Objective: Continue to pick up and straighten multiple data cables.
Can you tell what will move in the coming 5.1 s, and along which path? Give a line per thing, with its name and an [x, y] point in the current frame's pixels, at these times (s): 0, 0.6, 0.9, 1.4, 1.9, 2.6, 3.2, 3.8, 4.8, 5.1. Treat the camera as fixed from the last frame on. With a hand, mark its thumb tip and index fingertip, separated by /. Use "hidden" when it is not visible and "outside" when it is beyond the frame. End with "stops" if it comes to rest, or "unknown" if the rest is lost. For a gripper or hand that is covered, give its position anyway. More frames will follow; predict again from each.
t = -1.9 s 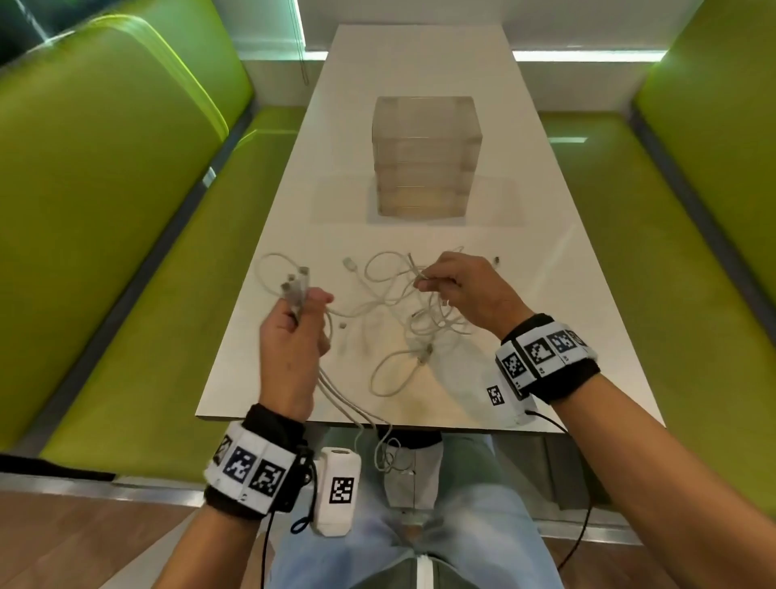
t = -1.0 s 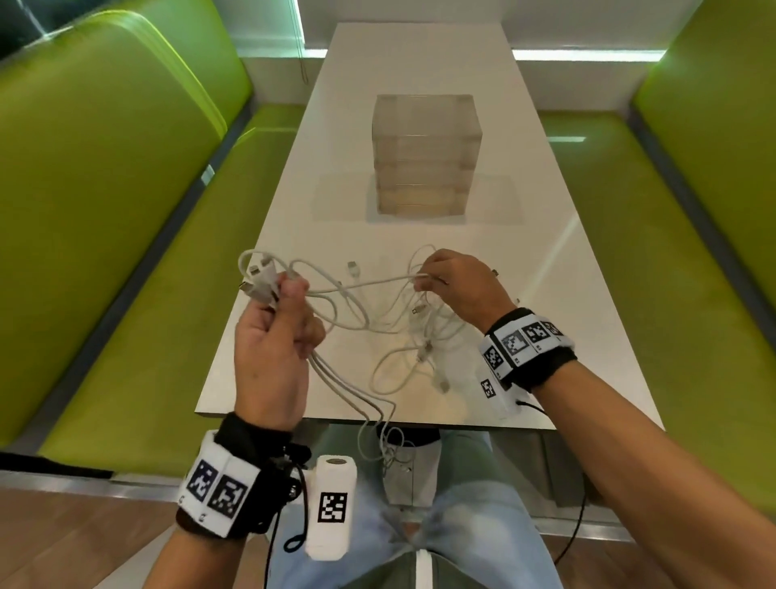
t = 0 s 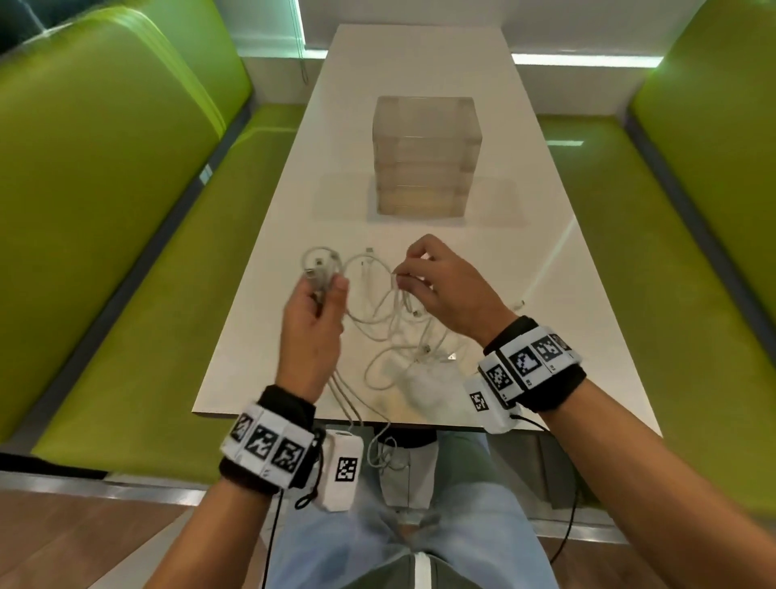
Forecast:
bunch of white data cables: [332, 364] [351, 365] [316, 363] [328, 382] [330, 405] [306, 401] [300, 378] [314, 377] [319, 373] [325, 370]
white data cable: [390, 277] [408, 296] [382, 288] [394, 322] [398, 348] [389, 356] [421, 437] [429, 433] [426, 439] [390, 404]
left hand: [339, 277]/[343, 290] [369, 296]/[370, 315] [322, 286]/[322, 313] [353, 314]/[351, 342] [372, 339]/[371, 370] [331, 315]/[358, 316] [282, 286]/[315, 301] [290, 284]/[319, 304] [299, 285]/[322, 300] [311, 295]/[328, 292]
right hand: [395, 278]/[396, 278] [382, 305]/[390, 300] [413, 283]/[415, 281] [385, 310]/[362, 265] [379, 354]/[358, 309] [381, 356]/[381, 353] [430, 464]/[400, 417] [429, 446]/[414, 442] [440, 417]/[458, 425] [457, 369]/[440, 367]

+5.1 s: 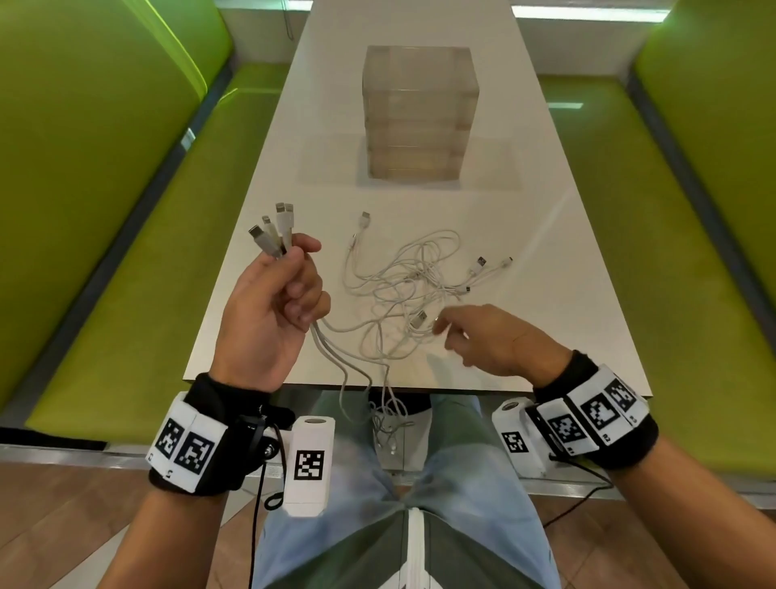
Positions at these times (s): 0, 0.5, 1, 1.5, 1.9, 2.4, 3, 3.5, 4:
bunch of white data cables: [316, 330] [330, 335] [328, 341] [362, 351] [373, 354] [366, 355] [293, 324] [299, 328] [312, 330]
white data cable: [406, 318] [406, 318] [404, 321] [442, 259] [442, 273] [419, 298] [409, 291] [422, 369] [373, 442]
left hand: [299, 254]/[317, 250] [315, 255]/[332, 269] [314, 266]/[329, 275] [361, 288]/[379, 296] [363, 286]/[386, 285] [348, 277]/[367, 294] [235, 263]/[252, 276] [235, 248]/[258, 263] [252, 241]/[277, 258]
right hand: [451, 332]/[434, 330] [440, 311]/[424, 312] [406, 358]/[409, 351] [437, 265]/[440, 256] [413, 281]/[438, 287] [384, 316]/[411, 320] [514, 264]/[506, 247] [450, 337]/[431, 336] [425, 397]/[431, 403]

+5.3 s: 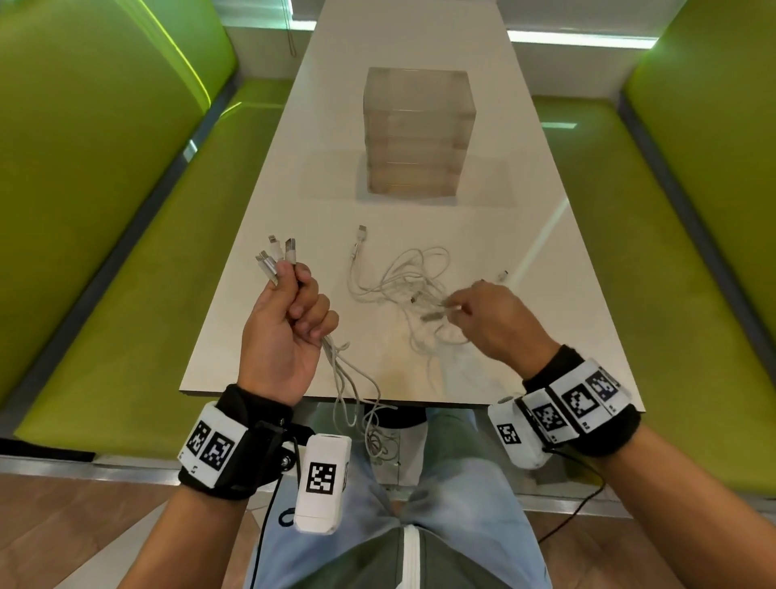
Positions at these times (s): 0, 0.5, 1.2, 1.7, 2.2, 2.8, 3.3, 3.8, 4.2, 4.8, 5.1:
bunch of white data cables: [330, 347] [349, 353] [378, 351] [240, 323] [359, 352] [243, 320] [334, 349] [347, 366] [319, 364] [264, 339] [308, 351]
white data cable: [436, 313] [450, 318] [395, 318] [356, 298] [381, 307] [250, 279] [350, 333] [364, 341] [383, 366] [386, 387] [385, 400]
left hand: [283, 262]/[307, 280] [322, 272]/[336, 286] [362, 288]/[389, 277] [184, 267]/[173, 266] [370, 269]/[392, 281] [167, 246]/[196, 270] [300, 260]/[320, 289] [344, 277]/[362, 321] [315, 264]/[341, 293] [203, 246]/[233, 271] [267, 250]/[298, 280]
right hand: [451, 309]/[443, 297] [450, 305]/[449, 318] [371, 294]/[378, 298] [449, 296]/[445, 314] [388, 299]/[385, 317] [471, 277]/[465, 290] [366, 347]/[360, 331] [363, 365]/[356, 261] [388, 352]/[388, 355] [437, 436]/[427, 428] [422, 410]/[424, 394]

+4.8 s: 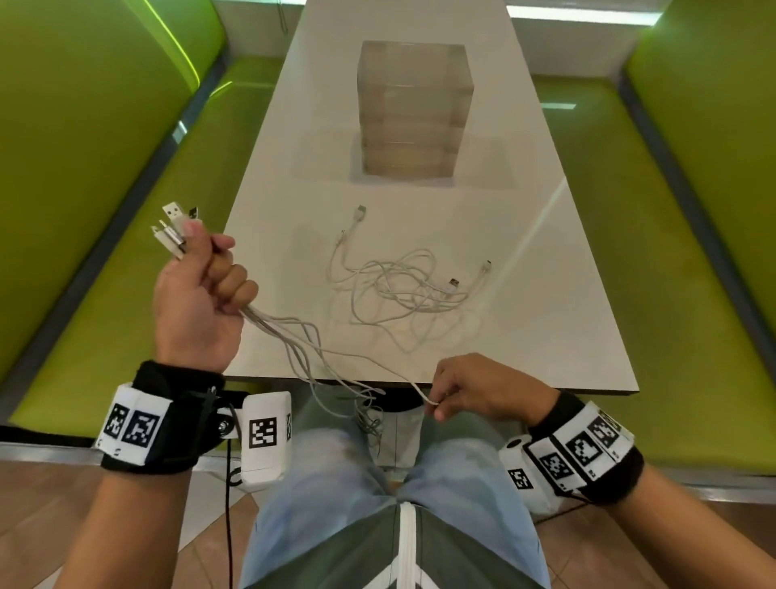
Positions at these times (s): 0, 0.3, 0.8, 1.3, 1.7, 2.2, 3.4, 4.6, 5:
bunch of white data cables: [257, 319] [303, 331] [344, 352] [356, 339] [377, 318] [308, 307] [220, 314] [351, 322] [291, 330]
white data cable: [388, 277] [388, 277] [388, 277] [426, 282] [392, 301] [376, 266] [331, 272] [391, 283] [367, 243]
left hand: [191, 224]/[223, 250] [258, 228]/[290, 259] [328, 254]/[348, 288] [338, 260]/[354, 272] [362, 257]/[392, 254] [251, 240]/[266, 246] [112, 239]/[130, 260] [378, 283]/[391, 278] [295, 258]/[305, 282]
right hand: [434, 417]/[424, 409] [418, 391]/[420, 375] [452, 302]/[424, 292] [476, 247]/[478, 250] [381, 278]/[381, 283] [432, 275]/[434, 286] [471, 290]/[469, 300] [382, 288]/[396, 294] [430, 236]/[429, 240]

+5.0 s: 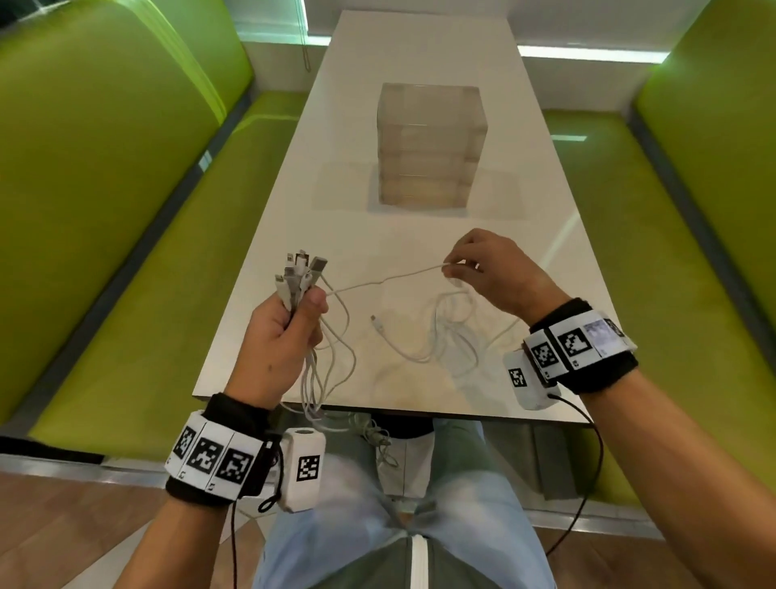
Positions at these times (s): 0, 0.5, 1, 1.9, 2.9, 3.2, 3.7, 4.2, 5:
bunch of white data cables: [310, 358] [320, 364] [355, 377] [330, 372] [359, 353] [362, 353] [363, 352] [279, 340] [342, 359]
white data cable: [388, 278] [390, 290] [405, 349] [415, 386] hidden hidden hidden hidden hidden
white data cable: [443, 334] [443, 334] [443, 334] [443, 334] [414, 331] [410, 339] [410, 338] [412, 319] [415, 322]
left hand: [317, 289]/[325, 312] [327, 294]/[336, 318] [376, 331]/[379, 359] [324, 291]/[339, 319] [354, 299]/[377, 302] [351, 299]/[377, 298] [352, 303]/[373, 303] [227, 267]/[239, 275] [324, 279]/[340, 303]
right hand: [445, 268]/[444, 271] [430, 354]/[428, 348] [426, 398]/[414, 325] [433, 418]/[428, 401] [395, 329]/[393, 328] [383, 339]/[377, 340] [382, 334]/[376, 336] [461, 323]/[470, 343] [417, 332]/[432, 358]

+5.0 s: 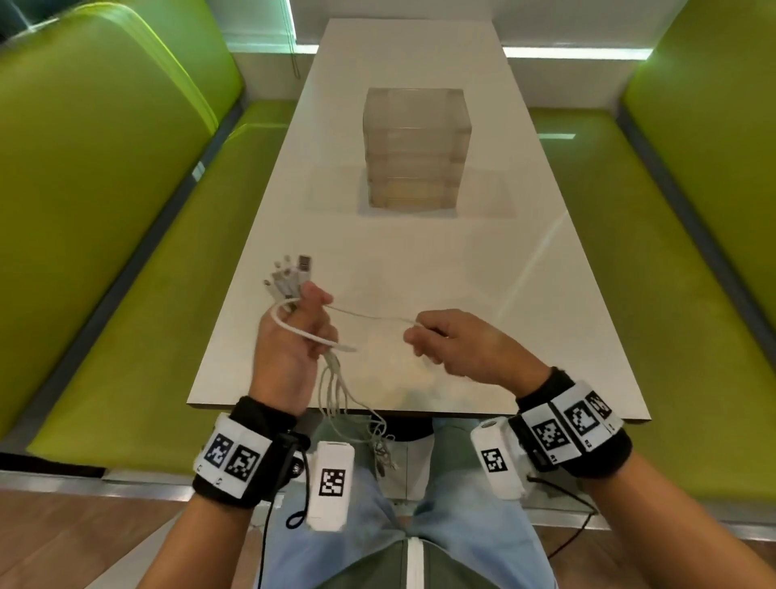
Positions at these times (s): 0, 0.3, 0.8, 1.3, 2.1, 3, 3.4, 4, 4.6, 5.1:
bunch of white data cables: [331, 361] [309, 358] [346, 367] [313, 363] [340, 375] [364, 373] [386, 368] [382, 377] [365, 386] [366, 392]
white data cable: [400, 321] [417, 289] [389, 345] [394, 358] [422, 389] [391, 397] hidden hidden hidden hidden
left hand: [311, 282]/[327, 305] [293, 281]/[314, 297] [345, 305]/[353, 314] [308, 287]/[317, 303] [354, 331]/[360, 301] [366, 302]/[378, 315] [383, 290]/[392, 318] [376, 295]/[383, 324] [349, 284]/[346, 333] [323, 277]/[380, 350]
right hand: [406, 332]/[421, 356] [430, 317]/[441, 346] [389, 347]/[394, 357] [421, 397]/[411, 395] [414, 376]/[398, 336] [390, 420]/[377, 398] [364, 384]/[364, 404] [388, 376]/[368, 404] [367, 400]/[377, 429] [373, 352]/[369, 298]

